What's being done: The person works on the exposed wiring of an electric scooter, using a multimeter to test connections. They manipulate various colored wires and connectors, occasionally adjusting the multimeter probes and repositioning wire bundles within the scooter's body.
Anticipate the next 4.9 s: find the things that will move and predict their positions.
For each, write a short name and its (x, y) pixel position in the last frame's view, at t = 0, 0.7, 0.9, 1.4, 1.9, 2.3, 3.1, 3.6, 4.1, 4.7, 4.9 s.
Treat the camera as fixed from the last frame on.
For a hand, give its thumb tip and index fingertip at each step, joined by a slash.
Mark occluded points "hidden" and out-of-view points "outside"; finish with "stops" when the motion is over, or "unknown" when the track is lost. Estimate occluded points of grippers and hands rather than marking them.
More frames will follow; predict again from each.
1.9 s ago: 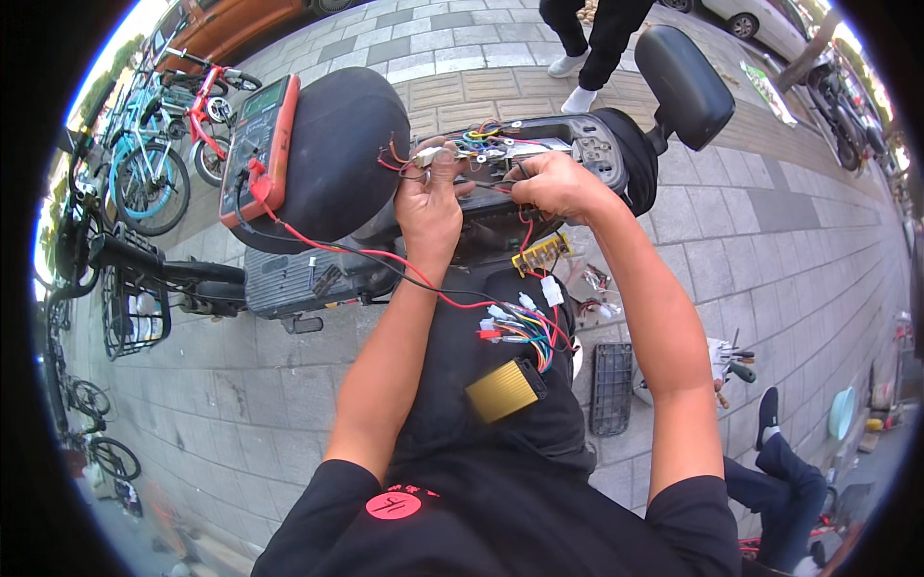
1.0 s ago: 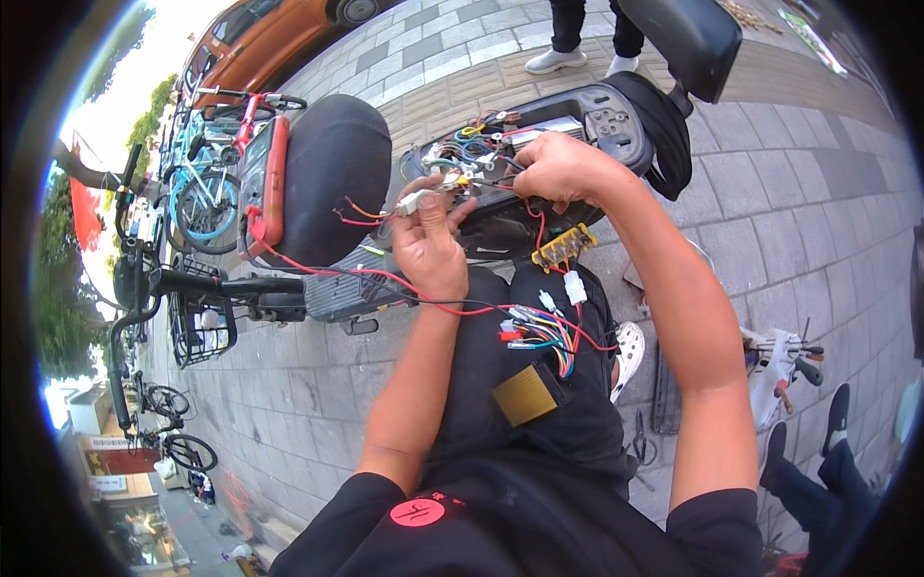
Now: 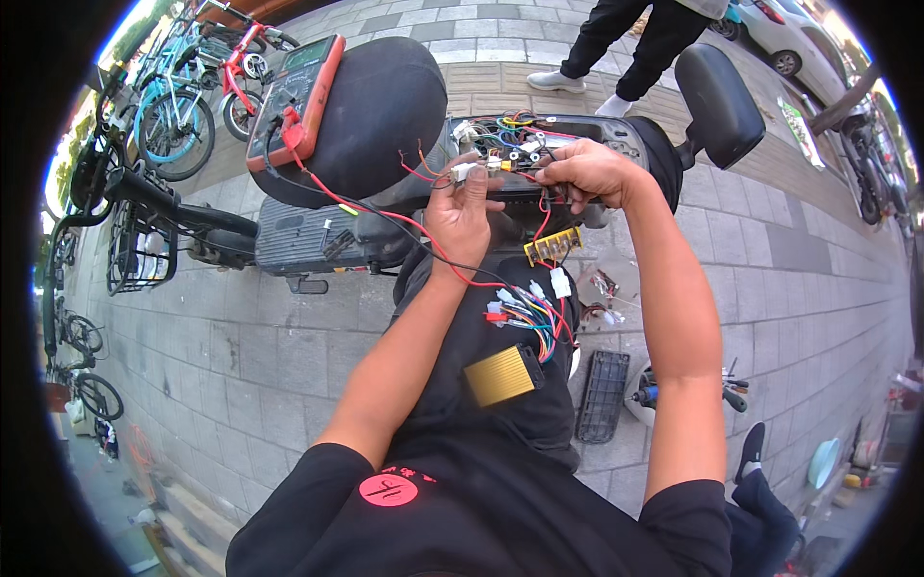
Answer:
white connector with red and orange wires: (463, 172) (483, 180) (485, 179) (491, 176) (484, 175) (477, 177) stops
yellow terminal block with wires: (553, 245) (551, 246) (550, 244) (548, 248) (540, 244) (535, 243) (531, 238) stops
gold controller box with colored wires: (501, 376) (502, 376) (502, 375) (502, 376) (502, 376) (502, 375) (518, 363) (522, 355) stops
left hand: (480, 171)/(477, 156) (501, 179)/(493, 161) (502, 182)/(493, 161) (502, 179)/(505, 163) (493, 178)/(502, 164) (487, 180)/(497, 164) (475, 178)/(487, 162) stops
right hand: (539, 178)/(541, 182) (542, 173)/(550, 182) (542, 169)/(551, 182) (561, 165)/(562, 176) (577, 158)/(574, 153) (579, 173)/(579, 163) (562, 158)/(562, 153) (551, 158)/(556, 150) (545, 148)/(549, 137) (560, 146)/(563, 135) (583, 128)/(594, 117)

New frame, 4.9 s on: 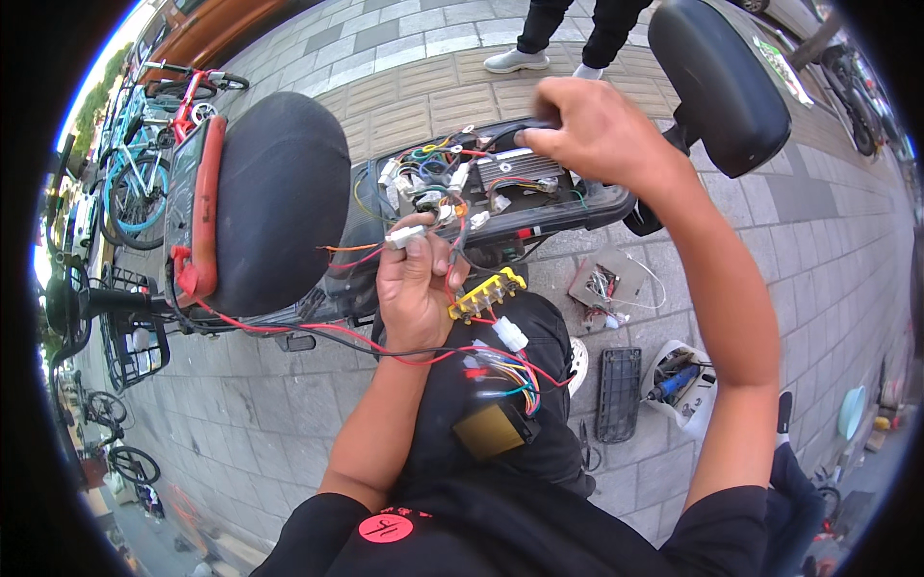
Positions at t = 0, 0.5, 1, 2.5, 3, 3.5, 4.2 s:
white connector with red and orange wires: (406, 235) (411, 236) (422, 232) (423, 236) (422, 239) (424, 245) (418, 256)
silver finned controller box: (517, 169) (517, 169) (517, 169) (490, 169) (562, 47) (544, 82) (514, 101)
gold controller box with colored wires: (491, 430) (478, 435) (476, 438) (475, 437) (477, 438) (474, 429) (468, 404)
left hand: (411, 238)/(425, 216) (420, 238)/(436, 215) (432, 235)/(446, 212) (433, 242)/(448, 221) (433, 243)/(446, 223) (436, 247)/(448, 228) (437, 261)/(445, 236)
right hand: (533, 138)/(548, 117) (508, 200)/(534, 206) (495, 198)/(515, 189) (505, 170)/(543, 182) (587, 11)/(592, 27) (552, 57)/(562, 73) (515, 114)/(524, 122)

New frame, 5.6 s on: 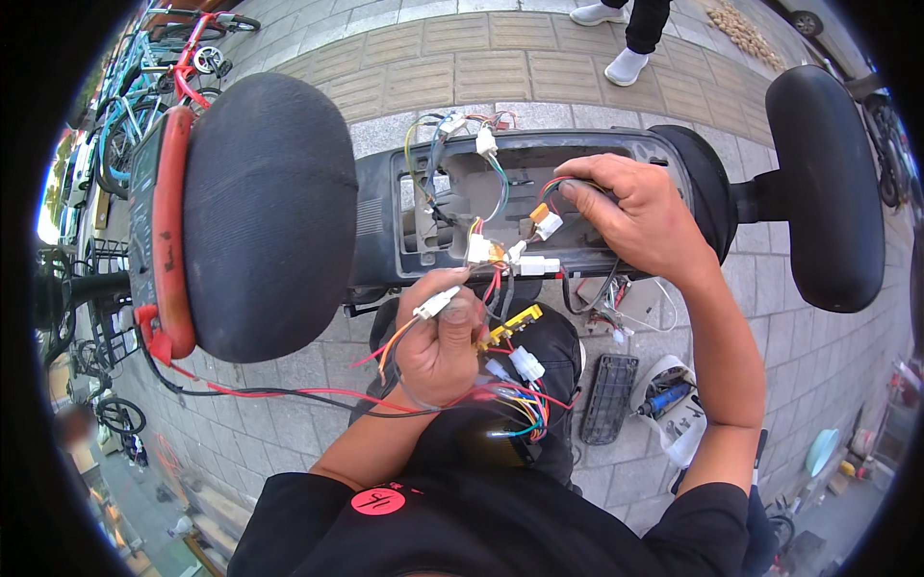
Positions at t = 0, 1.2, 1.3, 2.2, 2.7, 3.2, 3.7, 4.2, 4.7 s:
white connector with red and orange wires: (436, 303) (416, 315) (416, 315) (411, 281) (418, 278) (415, 279) (417, 277) (422, 285) (430, 289)
yellow terminal block with wires: (510, 326) (503, 305) (503, 306) (520, 326) (522, 325) (518, 323) (516, 321) (512, 325) (519, 318)
gold controller box with colored wires: (488, 447) hidden hidden (513, 456) (515, 456) (512, 454) (501, 459) (490, 454) (500, 437)
black cable with white plug and colored wires: (606, 196) (623, 217) (623, 216) (567, 225) (578, 207) (633, 225) (631, 226) (623, 222) (622, 201)
white and orange connector: (546, 221) (543, 227) (543, 226) (538, 201) (553, 187) (561, 194) (556, 191) (590, 250) (590, 207)
left hand: (466, 309)/(458, 270) (437, 336)/(438, 283) (437, 336)/(437, 282) (427, 292)/(430, 245) (437, 290)/(438, 243) (433, 291)/(434, 246) (437, 287)/(438, 245) (442, 294)/(446, 248) (451, 304)/(452, 254)
right hand: (574, 195)/(569, 180) (628, 220)/(623, 198) (626, 219)/(622, 197) (547, 187)/(551, 173) (555, 169)/(546, 162) (560, 175)/(545, 169) (589, 188)/(579, 174) (622, 251)/(623, 239) (618, 206)/(624, 197)

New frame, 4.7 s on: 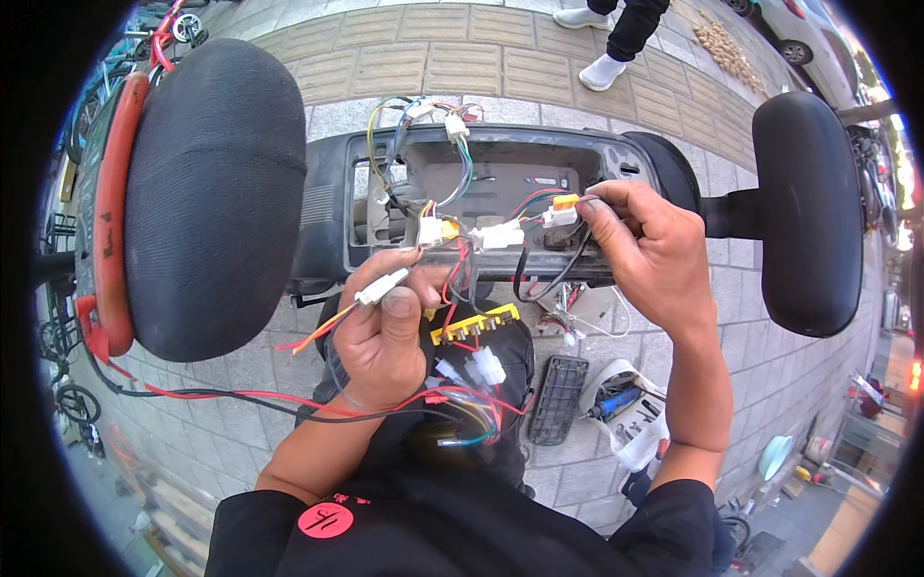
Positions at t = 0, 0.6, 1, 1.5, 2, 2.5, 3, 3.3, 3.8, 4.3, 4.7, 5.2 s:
white connector with red and orange wires: (381, 287) (379, 291) (377, 285) (395, 269) (385, 282) (391, 281) (389, 282) stops
yellow terminal block with wires: (475, 323) (475, 316) (465, 325) (457, 332) (457, 329) (462, 327) (466, 328) (466, 326) (469, 318) stops
gold controller box with colored wires: (453, 450) (442, 456) (434, 460) (435, 470) (437, 468) (438, 468) (442, 464) (443, 460) (451, 450) hidden hidden hidden
black cable with white plug and colored wires: (592, 206) (585, 202) (599, 212) (599, 212) (599, 212) (608, 192) (546, 171) (560, 144) (614, 208) (559, 206) (555, 202) (556, 189)
white and orange connector: (562, 211) (563, 218) (553, 267) (543, 274) (534, 281) stops
left hand: (403, 305)/(406, 250) (402, 310)/(407, 252) (395, 297)/(404, 246) (406, 282)/(425, 239) (402, 298)/(421, 255) (404, 300)/(425, 257) (402, 302)/(425, 256) (403, 298)/(424, 255) (392, 308)/(419, 265) (387, 310)/(415, 263) (397, 308)/(420, 261) (402, 306)/(426, 261)
right hand: (588, 211)/(595, 203) (598, 226)/(587, 204) (558, 288)/(546, 252) (555, 310)/(536, 285) (609, 282)/(640, 230) (594, 207)/(601, 203) (553, 190)/(570, 181) (574, 165)/(576, 151) (619, 218)/(623, 201) (575, 215)/(592, 205) (560, 199)/(573, 191) (571, 196)/(588, 189)

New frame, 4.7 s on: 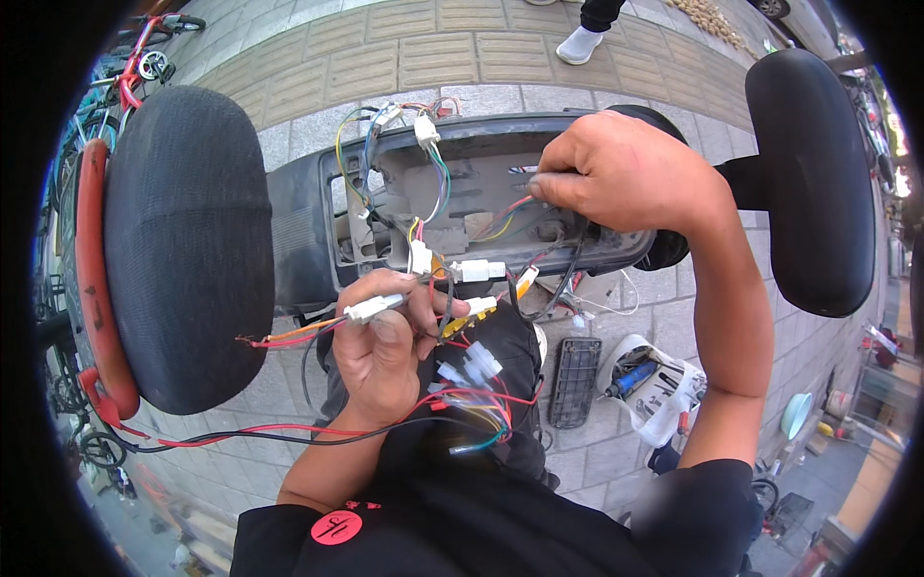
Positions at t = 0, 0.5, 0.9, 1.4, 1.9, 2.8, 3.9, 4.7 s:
white connector with red and orange wires: (372, 307) (376, 307) (379, 306) (379, 307) (374, 309) (377, 266) (385, 252) (387, 244)
yellow terminal block with wires: (465, 319) (463, 320) (459, 319) (458, 319) (464, 319) (459, 346) (459, 334) (488, 322)
gold controller box with colored wires: hidden hidden (441, 450) (437, 447) (446, 447) (458, 479) (458, 456) (459, 445)
black cable with white plug and colored wires: (540, 190) (540, 176) (559, 204) (576, 209) (571, 222) (559, 230) (579, 236) (579, 236)
white and orange connector: (525, 281) (525, 281) (525, 281) (525, 281) (525, 281) (547, 284) (520, 217) (520, 217)
left hand: (386, 327)/(405, 273) (391, 324)/(411, 273) (395, 324)/(415, 272) (396, 326)/(414, 270) (392, 324)/(409, 270) (381, 278)/(409, 236) (391, 261)/(415, 224) (402, 256)/(412, 217)
right hand: (544, 188)/(558, 177) (556, 182)/(573, 172) (577, 199)/(587, 191) (599, 265)/(585, 234) (579, 244)/(575, 215) (547, 296)/(556, 260) (473, 298)/(465, 269) (484, 280)/(489, 262)

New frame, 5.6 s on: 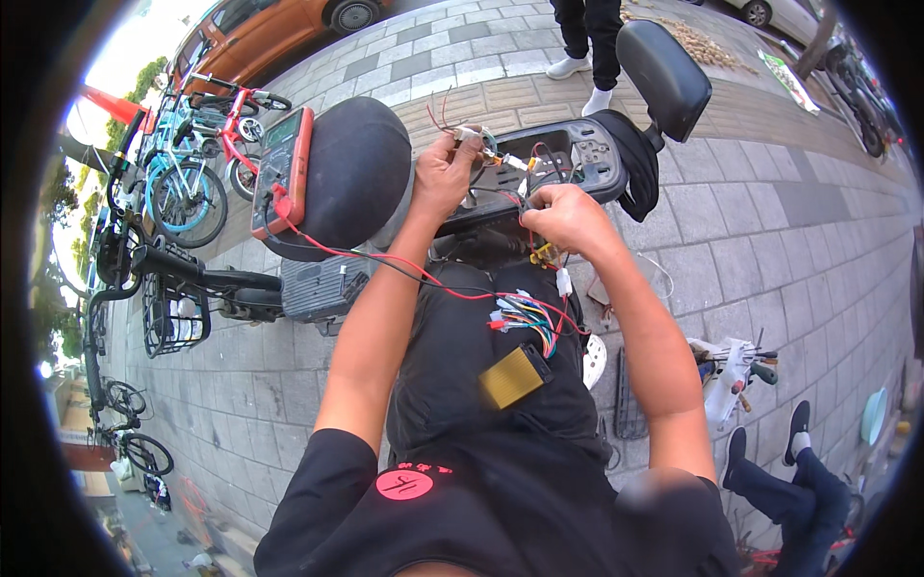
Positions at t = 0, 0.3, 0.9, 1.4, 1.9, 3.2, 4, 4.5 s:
yellow terminal block with wires: (544, 254) (538, 253) (534, 249) (528, 243) (540, 255) (540, 271) stops
right hand: (533, 221)/(534, 210) (521, 215)/(526, 215) (525, 209)/(528, 209) (520, 189)/(521, 195) (527, 200)/(528, 207) (519, 230)/(516, 222) (523, 229)/(516, 226) (526, 227)/(520, 226)

